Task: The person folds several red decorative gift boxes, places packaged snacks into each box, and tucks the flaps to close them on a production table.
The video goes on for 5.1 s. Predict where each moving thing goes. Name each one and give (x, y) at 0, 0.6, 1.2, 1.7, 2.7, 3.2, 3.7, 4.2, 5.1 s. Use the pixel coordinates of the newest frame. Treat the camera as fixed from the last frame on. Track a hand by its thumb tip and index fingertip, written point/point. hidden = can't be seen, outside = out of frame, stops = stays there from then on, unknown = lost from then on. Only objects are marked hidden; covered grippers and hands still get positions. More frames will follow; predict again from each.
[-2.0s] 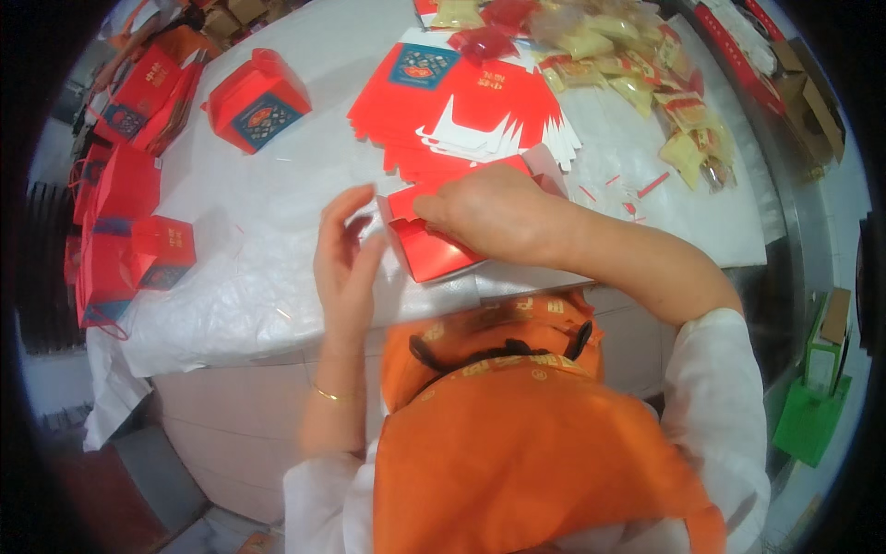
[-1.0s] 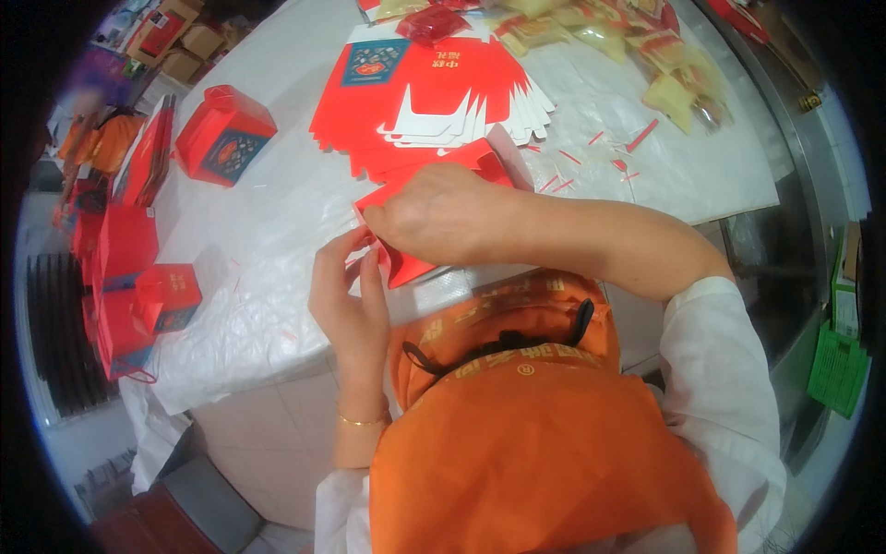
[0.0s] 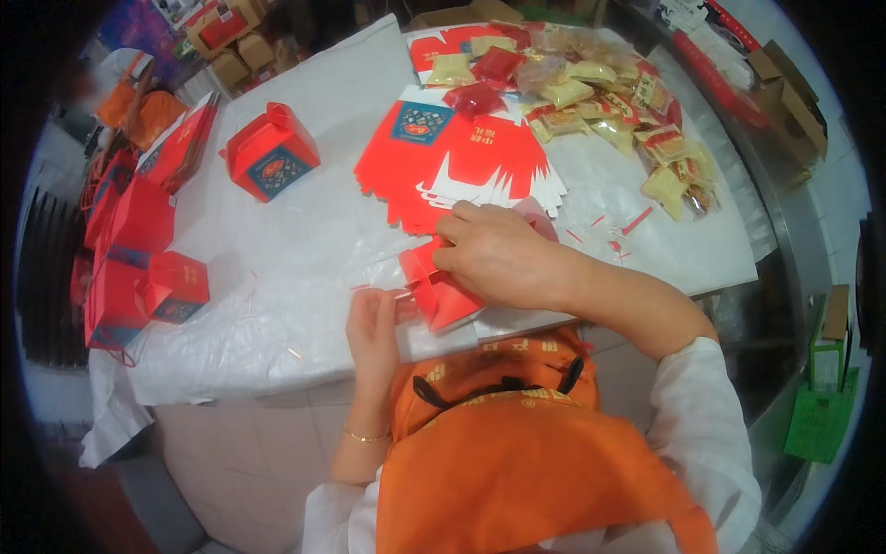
red gift box with handle: (464, 270) (485, 280) (443, 279) (459, 291) (453, 298) (453, 299) (453, 302) (459, 304) (460, 298)
left hand: (386, 295)/(392, 295) (417, 327)/(374, 277) (438, 342)/(374, 283) (405, 289)/(397, 260) (385, 283)/(382, 261) (384, 280)/(378, 273) (390, 281)/(383, 274) (394, 289)/(393, 275) (415, 290)/(403, 283)
right hand: (454, 271)/(458, 266) (461, 257)/(473, 253) (472, 290)/(469, 267) (441, 285)/(445, 266) (417, 280)/(425, 277) (417, 283)/(422, 280) (415, 283)/(425, 282) (424, 284)/(433, 282) (435, 288)/(449, 281)

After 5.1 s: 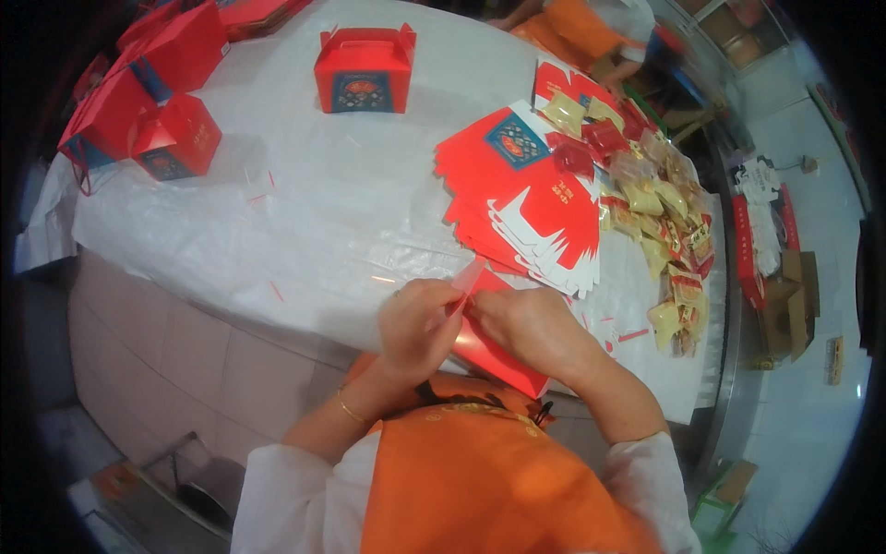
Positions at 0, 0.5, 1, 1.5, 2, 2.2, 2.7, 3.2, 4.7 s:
red gift box with handle: (498, 337) (494, 323) (495, 326) (491, 330) (491, 325) (491, 320) (477, 294) (483, 304) (354, 102)
left hand: (455, 304)/(457, 295) (456, 289)/(453, 277) (450, 297)/(458, 276) (450, 294)/(458, 283) (456, 291)/(460, 282) (441, 288)/(451, 276) (416, 277)/(419, 237) (459, 295)/(480, 275) (347, 64)/(354, 52)
right hand: (479, 315)/(492, 314) (473, 299)/(484, 293) (474, 304)/(485, 296) (481, 306)/(493, 301) (492, 315)/(509, 310) (496, 315)/(511, 308) (487, 294)/(495, 282) (540, 315)/(544, 304) (536, 332)/(537, 329)

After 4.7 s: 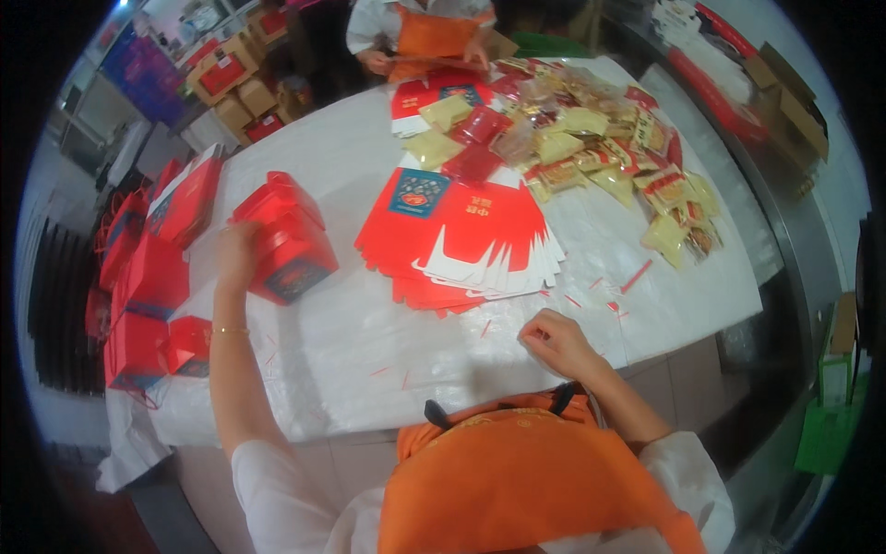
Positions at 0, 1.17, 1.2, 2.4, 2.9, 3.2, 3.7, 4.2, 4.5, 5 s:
red foldable gift box with blue panel: (450, 219) (449, 222) (449, 220) (494, 328) (501, 336) (499, 334) (450, 278) (425, 296) (425, 291) (400, 338)
left hand: (257, 238)/(255, 227) (427, 262)/(400, 224) (419, 259)/(389, 222) (444, 273)/(431, 257) (483, 298)/(471, 281) (437, 330)/(412, 304) (399, 356)/(409, 323) (360, 331)/(387, 300) (381, 328)/(385, 302) (348, 369)/(350, 335)
right hand: (527, 340)/(528, 336) (465, 253)/(469, 248) (465, 246)/(469, 243) (552, 265)/(535, 241) (544, 282)/(500, 262) (534, 265)/(515, 256) (551, 215)/(548, 211) (513, 268)/(495, 223) (490, 308)/(481, 263) (516, 377)/(483, 323)

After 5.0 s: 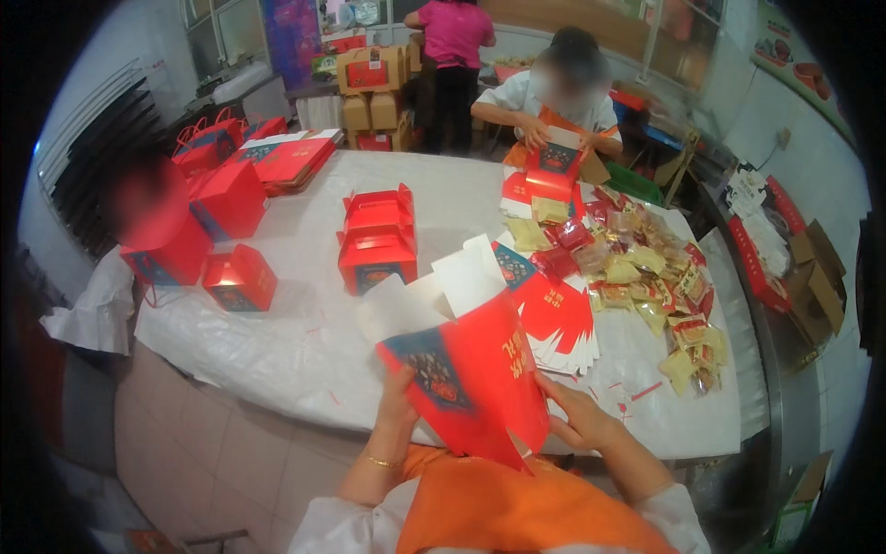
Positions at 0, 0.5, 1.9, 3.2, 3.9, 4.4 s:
red foldable gift box with blue panel: (464, 360) (475, 350) (495, 360) (516, 410) (503, 403) (518, 407)
left hand: (408, 366)/(416, 342) (456, 404)/(443, 363) (452, 416)/(445, 370) (499, 442)/(463, 347) (493, 433)/(442, 355) (472, 393)/(481, 374)
right hand: (544, 423)/(538, 370) (537, 392)/(552, 282) (522, 364)/(584, 286) (561, 402)/(521, 371) (550, 395)/(497, 374) (540, 413)/(504, 383)

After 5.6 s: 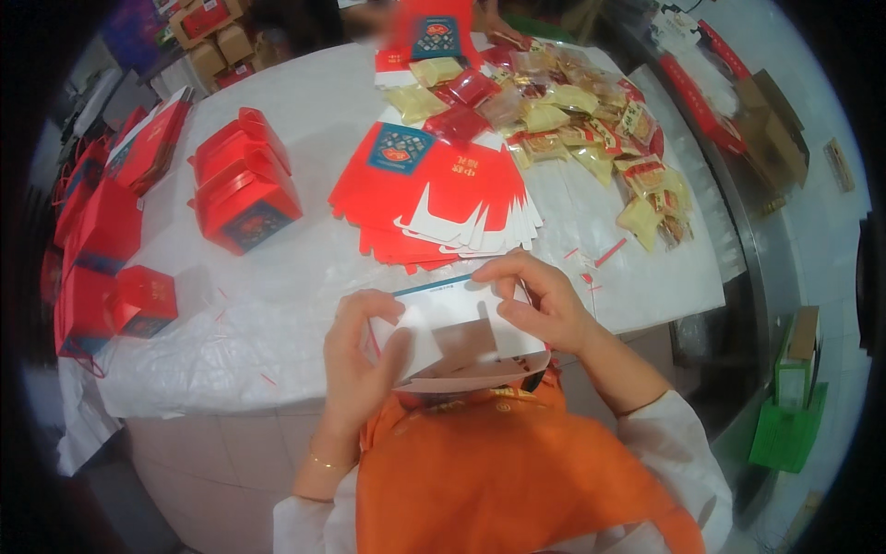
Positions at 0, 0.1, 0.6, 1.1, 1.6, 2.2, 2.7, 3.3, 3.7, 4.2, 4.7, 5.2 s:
red foldable gift box with blue panel: (461, 332) (460, 333) (467, 360) (472, 358) (466, 342) (469, 352) (465, 347) (467, 349) (475, 362) (477, 367) (480, 366) (484, 360)
left hand: (401, 336)/(396, 316) (406, 337)/(402, 314) (417, 380)/(424, 372) (431, 400)/(437, 378) (436, 389)/(443, 339) (439, 398)/(455, 372) (429, 400)/(437, 363) (425, 381)/(416, 316) (438, 384)/(411, 303) (425, 388)/(416, 307) (431, 388)/(415, 317) (435, 376)/(422, 310)
right hand: (502, 310)/(484, 289) (499, 313)/(484, 285) (533, 363)/(527, 351) (525, 386)/(520, 348) (529, 363)/(517, 320) (527, 391)/(510, 355) (522, 391)/(512, 368) (515, 398)/(510, 363) (537, 411)/(522, 370) (537, 408)/(525, 369) (538, 418)/(536, 360) (550, 393)/(544, 340)

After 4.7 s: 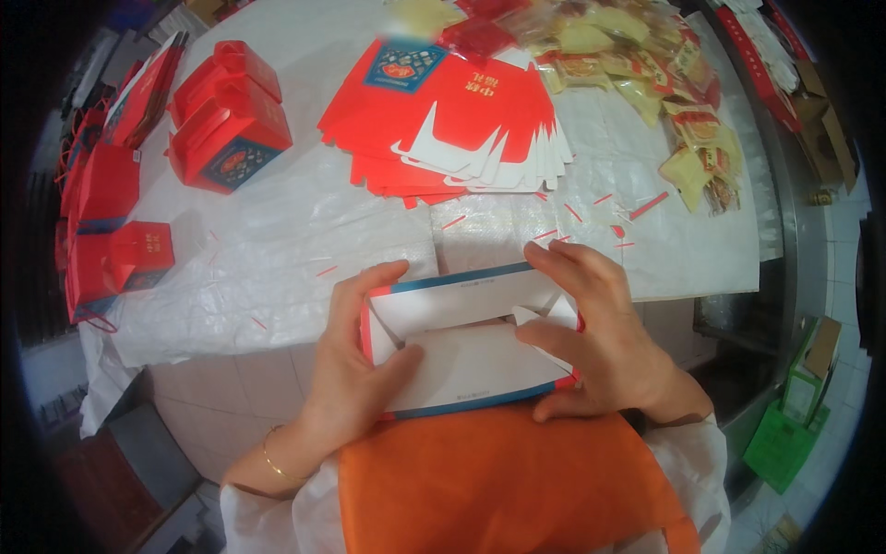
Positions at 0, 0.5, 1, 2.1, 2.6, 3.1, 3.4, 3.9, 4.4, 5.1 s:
red foldable gift box with blue panel: (471, 339) (475, 334) (474, 339) (485, 254) (399, 226) (416, 230) (414, 249) (394, 221) (393, 234) (412, 249)
clear snack packet with red and gold label: hidden hidden (695, 124) (695, 124) (695, 124) (695, 124) (695, 124) (695, 124) (672, 121) (463, 54)
left hand: (412, 358)/(399, 272) (415, 348)/(406, 265) (416, 346)/(404, 266) (433, 354)/(311, 207) (334, 284)/(348, 231) (410, 304)/(389, 248) (386, 321)/(323, 231) (374, 281)/(295, 220) (383, 298)/(317, 238) (405, 301)/(343, 238)
right hand: (532, 409)/(539, 341) (551, 380)/(554, 318) (550, 391)/(555, 337) (545, 322)/(533, 214) (432, 309)/(434, 236) (462, 292)/(496, 156) (456, 301)/(486, 183) (664, 142)/(685, 129) (660, 132)/(678, 117) (458, 52)/(463, 34)

